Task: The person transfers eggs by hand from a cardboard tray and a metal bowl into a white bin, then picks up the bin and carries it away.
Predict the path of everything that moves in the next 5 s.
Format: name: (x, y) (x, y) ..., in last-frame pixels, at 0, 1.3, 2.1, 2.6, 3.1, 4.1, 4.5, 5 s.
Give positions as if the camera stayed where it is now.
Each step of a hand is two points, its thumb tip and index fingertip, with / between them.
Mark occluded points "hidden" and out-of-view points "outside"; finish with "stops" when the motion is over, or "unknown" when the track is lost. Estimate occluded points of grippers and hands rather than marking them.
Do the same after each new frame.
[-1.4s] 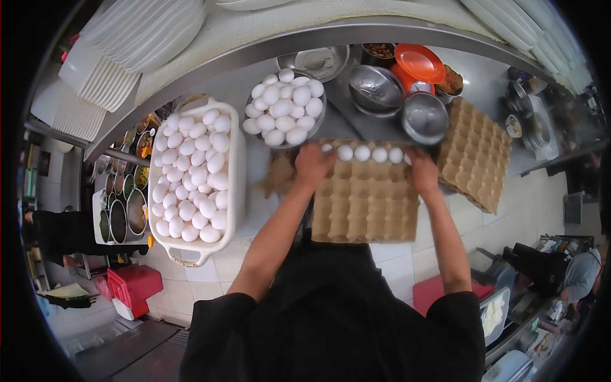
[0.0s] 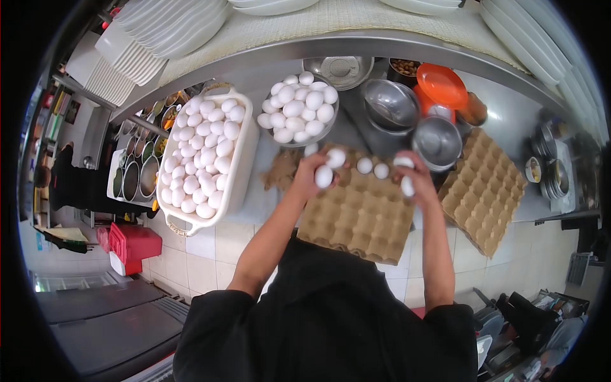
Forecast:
handful of white eggs: (329, 167) (154, 181) (169, 160) hidden hidden hidden hidden hidden
handful of white eggs: (406, 174) (220, 118) (211, 102) (184, 142) (183, 152) hidden hidden hidden
left hand: (329, 155)/(341, 151) (164, 189)/(154, 178) (168, 153)/(164, 143) (149, 179)/(147, 166) (164, 185)/(155, 175) (155, 190)/(144, 181) (261, 183)/(257, 164) (301, 115)/(287, 115)
right hand: (397, 168)/(397, 157) (217, 121)/(223, 106) (193, 97)/(204, 92) (176, 139)/(176, 133) (176, 148)/(176, 144) (223, 164)/(220, 155) (303, 154)/(324, 141) (293, 166)/(309, 150)

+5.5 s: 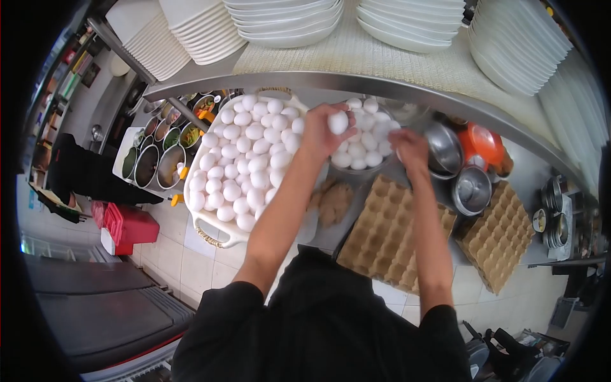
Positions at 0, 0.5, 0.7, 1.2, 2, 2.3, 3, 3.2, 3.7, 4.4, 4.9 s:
handful of white eggs: (340, 121) (342, 111) (337, 109) (367, 107) (376, 116) (373, 114) (241, 112) (223, 116) hidden hidden hidden
handful of white eggs: (392, 129) (386, 119) (414, 127) (402, 124) (396, 126) (399, 120) (270, 139) (274, 142) (232, 140) hidden hidden
left hand: (335, 108)/(346, 106) (362, 119)/(349, 116) (336, 91)/(352, 97) (366, 131)/(367, 115) (362, 131)/(369, 110) (370, 127)/(368, 103) (244, 129)/(242, 109) (226, 123)/(228, 111) (244, 167)/(237, 150) (329, 182)/(322, 169) (353, 142)/(332, 152)
right hand: (388, 142)/(393, 130) (379, 128)/(385, 117) (412, 114)/(410, 108) (399, 142)/(397, 121) (398, 140)/(394, 117) (393, 132)/(398, 111) (278, 151)/(270, 131) (283, 142)/(277, 130) (229, 142)/(228, 136) (353, 152)/(349, 135) (369, 144)/(372, 130)

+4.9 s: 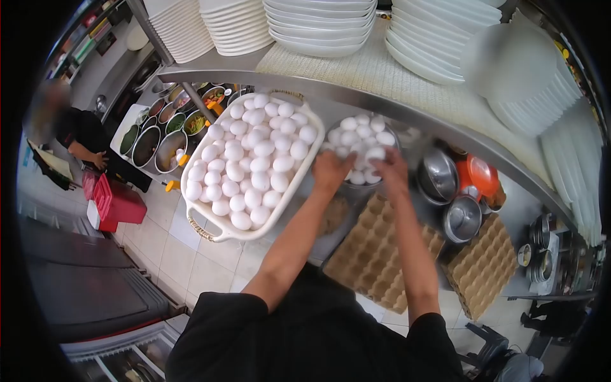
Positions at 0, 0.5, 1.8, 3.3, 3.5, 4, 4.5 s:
white egg: (342, 155) (342, 164) (226, 188) (207, 201) (201, 206) (193, 209) (198, 197)
handful of white eggs: hidden hidden hidden (335, 178) (320, 191) (322, 195) (317, 191)
left hand: (357, 157)/(335, 163) (343, 165)/(342, 171) (238, 198)/(224, 189) (209, 179)/(214, 181) (201, 186)/(207, 190) (194, 186)/(200, 193) (193, 180)/(207, 181)
right hand: (372, 161)/(377, 148) (356, 146)/(362, 133) (322, 157)/(325, 139) (322, 188)/(327, 175) (301, 205)/(314, 188) (314, 189)/(318, 187) (340, 171)/(307, 181)

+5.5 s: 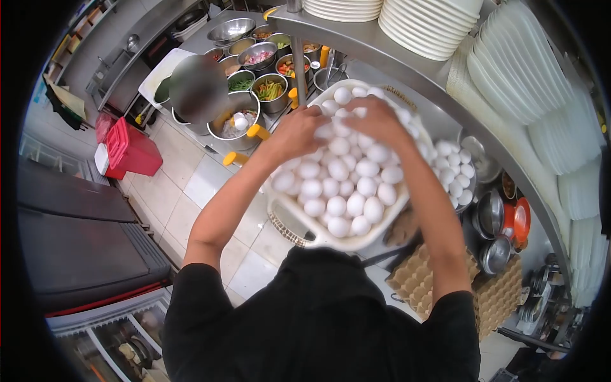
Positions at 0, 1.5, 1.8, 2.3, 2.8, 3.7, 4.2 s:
handful of white eggs: hidden hidden (444, 179) (451, 173) (428, 153) (445, 176) (378, 162)
handful of white eggs: hidden hidden (459, 188) (458, 188) (470, 187) (454, 159) (461, 161)
left hand: (321, 143)/(329, 123) (402, 232)/(408, 215) (450, 194)/(447, 177) (453, 161)/(453, 165) (448, 144)/(446, 127) (450, 188)/(454, 161) (394, 174)/(379, 148)
right hand: (348, 123)/(351, 112) (430, 153)/(433, 139) (451, 194)/(469, 182) (452, 190)/(464, 185) (467, 185)/(472, 187) (446, 166)/(459, 159) (451, 160)/(463, 158)

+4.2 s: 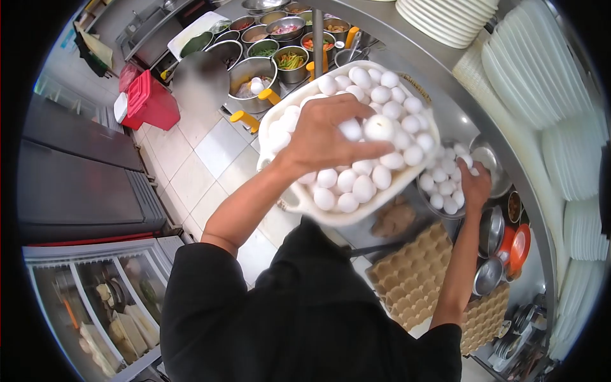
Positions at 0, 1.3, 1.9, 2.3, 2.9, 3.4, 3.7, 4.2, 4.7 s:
handful of white eggs: (368, 129) (325, 204) hidden hidden hidden hidden hidden hidden hidden
handful of white eggs: (468, 164) (365, 135) hidden hidden hidden hidden hidden hidden hidden
handful of white eggs: hidden hidden hidden hidden (453, 161) (451, 158) (449, 158) (446, 159) (399, 98)
left hand: (383, 145)/(371, 115) (329, 221)/(333, 198) (296, 171)/(301, 163) (311, 199)/(329, 183) (462, 180)/(464, 156) (464, 161)/(473, 147) (453, 159)/(463, 148) (438, 158)/(442, 154) (404, 115)/(388, 97)
right hand: (458, 161)/(470, 163) (342, 134)/(364, 114) (421, 187)/(421, 183) (467, 207)/(473, 205) (461, 166)/(478, 163) (467, 172)/(477, 168) (466, 171)/(475, 168) (463, 161)/(473, 159) (463, 163)/(475, 159)

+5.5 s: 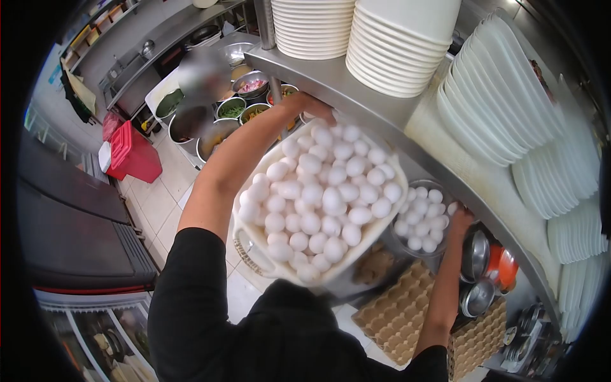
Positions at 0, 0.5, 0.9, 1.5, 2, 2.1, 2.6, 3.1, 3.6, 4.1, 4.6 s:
handful of white eggs: (320, 121) (339, 146) (338, 148) hidden hidden hidden hidden hidden hidden hidden hidden
handful of white eggs: (453, 208) (454, 226) (444, 223) (442, 229) (442, 222) (441, 222) (452, 245) (433, 252) (357, 209) (329, 200) hidden
left hand: (330, 125)/(335, 108) (339, 160)/(327, 141) (337, 165)/(326, 147) (371, 244)/(385, 230) (398, 229)/(408, 215) (406, 224)/(415, 212) (426, 231)/(430, 220) (348, 249)/(361, 232) (338, 242)/(344, 225) (332, 217)/(331, 188) (310, 259)/(320, 244)
right hand: (457, 198)/(461, 197) (453, 214)/(455, 212) (435, 228)/(447, 215) (433, 231)/(448, 219) (436, 219)/(442, 218) (431, 222)/(437, 221) (460, 235)/(455, 228) (436, 237)/(434, 229) (352, 220)/(361, 199) (331, 178)/(323, 178) (438, 217)/(443, 207)

